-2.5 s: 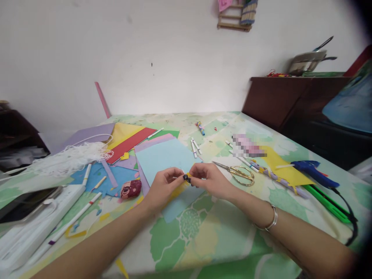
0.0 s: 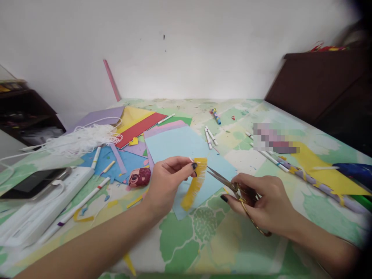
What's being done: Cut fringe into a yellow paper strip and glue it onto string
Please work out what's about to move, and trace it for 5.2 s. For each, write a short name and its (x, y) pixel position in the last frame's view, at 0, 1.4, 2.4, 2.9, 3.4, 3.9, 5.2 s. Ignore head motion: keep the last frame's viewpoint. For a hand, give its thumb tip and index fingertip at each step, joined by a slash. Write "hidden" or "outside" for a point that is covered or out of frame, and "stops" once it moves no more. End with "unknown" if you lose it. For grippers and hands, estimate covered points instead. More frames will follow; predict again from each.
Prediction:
yellow fringed paper strip with short white string: (195, 184) (204, 177) (200, 185) (201, 187) (197, 182) (201, 177) (201, 180)
gold-handled scissors: (237, 191) (231, 184) (233, 203) (233, 203) (235, 207) (232, 195) (228, 187)
left hand: (197, 165)/(196, 165) (194, 164)/(189, 167) (196, 180)/(198, 182) (197, 182)/(201, 184) (195, 175)/(198, 177) (200, 168)/(200, 169) (200, 170)/(201, 172)
right hand: (227, 196)/(237, 198) (217, 188)/(233, 188) (222, 221)/(234, 220) (223, 217)/(234, 221) (226, 225)/(239, 223) (218, 201)/(239, 208) (222, 187)/(233, 191)

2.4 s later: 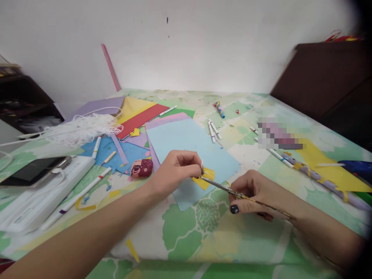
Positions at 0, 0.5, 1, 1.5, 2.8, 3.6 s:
yellow fringed paper strip with short white string: (205, 177) (206, 179) (202, 174) (207, 169) (207, 172) (208, 172)
gold-handled scissors: (239, 195) (239, 196) (242, 200) (238, 188) (234, 180) (233, 180)
left hand: (201, 172)/(204, 174) (202, 174)/(206, 176) (200, 167)/(203, 169) (205, 160)/(206, 161) (206, 162)/(207, 164) (208, 163)/(208, 163)
right hand: (227, 213)/(239, 212) (229, 210)/(239, 214) (231, 218)/(244, 216) (222, 194)/(244, 201) (227, 180)/(238, 184) (225, 181)/(238, 185)

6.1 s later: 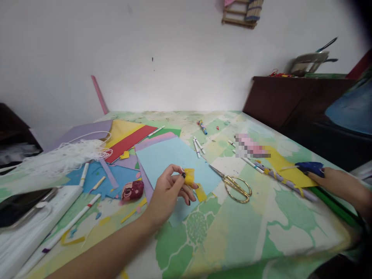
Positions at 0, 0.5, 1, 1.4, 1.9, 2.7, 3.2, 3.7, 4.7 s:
yellow fringed paper strip with short white string: (193, 181) (195, 185) (197, 190) (192, 194) stops
blue hot glue gun: (312, 169) (299, 178) (269, 198) (253, 193) (252, 194) (251, 195) (252, 196) (253, 196) (255, 197)
left hand: (187, 173)/(183, 173) (193, 177)/(192, 177) (197, 185)/(198, 185) (193, 187)/(198, 186) (194, 188)/(199, 186) (193, 188)/(200, 188) (192, 189)/(200, 188) stops

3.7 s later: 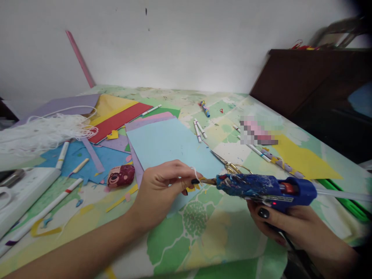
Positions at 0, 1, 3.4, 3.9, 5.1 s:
blue hot glue gun: (269, 191) (270, 192) (321, 159) (326, 165) (326, 165)
left hand: (193, 179)/(203, 177) (193, 181)/(203, 179) (195, 178)/(194, 181) (194, 176)/(197, 177) (195, 178)/(194, 180)
right hand: (255, 207)/(273, 231) (256, 211)/(274, 235) (310, 150)/(320, 155) (202, 186)/(198, 176) (202, 181)/(199, 181)

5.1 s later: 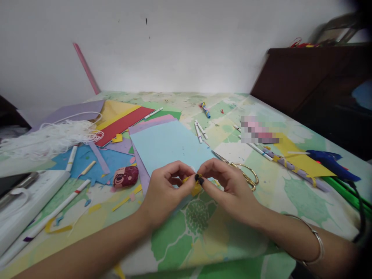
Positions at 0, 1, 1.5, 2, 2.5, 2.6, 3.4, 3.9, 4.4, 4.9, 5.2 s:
yellow fringed paper strip with short white string: (196, 188) (195, 184) (196, 183) (196, 185) (199, 182) (200, 180) (193, 180) (200, 185) (183, 175) (185, 171) (183, 170)
gold-handled scissors: (239, 169) (239, 169) (239, 169) (239, 169) (239, 169) (239, 169) (239, 169) (239, 169) (234, 169) (231, 164) (230, 147)
left hand: (196, 177)/(195, 179) (194, 177)/(194, 178) (194, 177)/(195, 179) (199, 175)/(199, 178) (199, 176)/(201, 178) (199, 176)/(200, 177) (199, 172)/(197, 174) (203, 180)/(201, 180) (187, 163)/(187, 165) (187, 162)/(187, 164) (186, 159)/(184, 162)
right hand: (203, 180)/(200, 179) (205, 178)/(198, 178) (203, 179)/(197, 178) (205, 179)/(202, 179) (208, 174)/(206, 174) (210, 172)/(208, 172) (215, 163)/(213, 161) (208, 180)/(204, 179) (237, 173)/(241, 169) (236, 168)/(237, 167) (229, 161)/(222, 145)

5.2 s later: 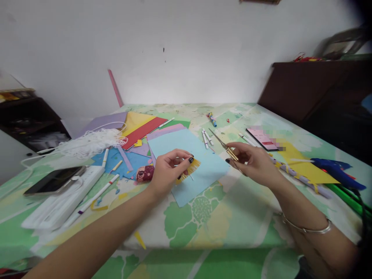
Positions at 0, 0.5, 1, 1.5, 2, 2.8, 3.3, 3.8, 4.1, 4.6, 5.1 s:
yellow fringed paper strip with short white string: (190, 168) (190, 166) (190, 168) (191, 167) (191, 167) (195, 168) stops
gold-handled scissors: (230, 151) (222, 167) (219, 169) (219, 169) (219, 169) (218, 171) (218, 171) (221, 167) (221, 168) (225, 160) (231, 162)
left hand: (193, 159)/(191, 162) (192, 159)/(190, 159) (193, 159)/(191, 160) (193, 160)/(192, 161) (193, 160)/(192, 161) (196, 163)/(194, 165) (197, 165)/(195, 166) stops
right hand: (229, 163)/(224, 150) (213, 180)/(221, 174) (211, 181)/(218, 172) (211, 181)/(219, 173) (211, 182)/(220, 175) (209, 186)/(218, 175) (208, 185)/(218, 177) (209, 180)/(220, 174) (209, 180)/(219, 173) (214, 166)/(224, 165) (231, 166)/(232, 162)

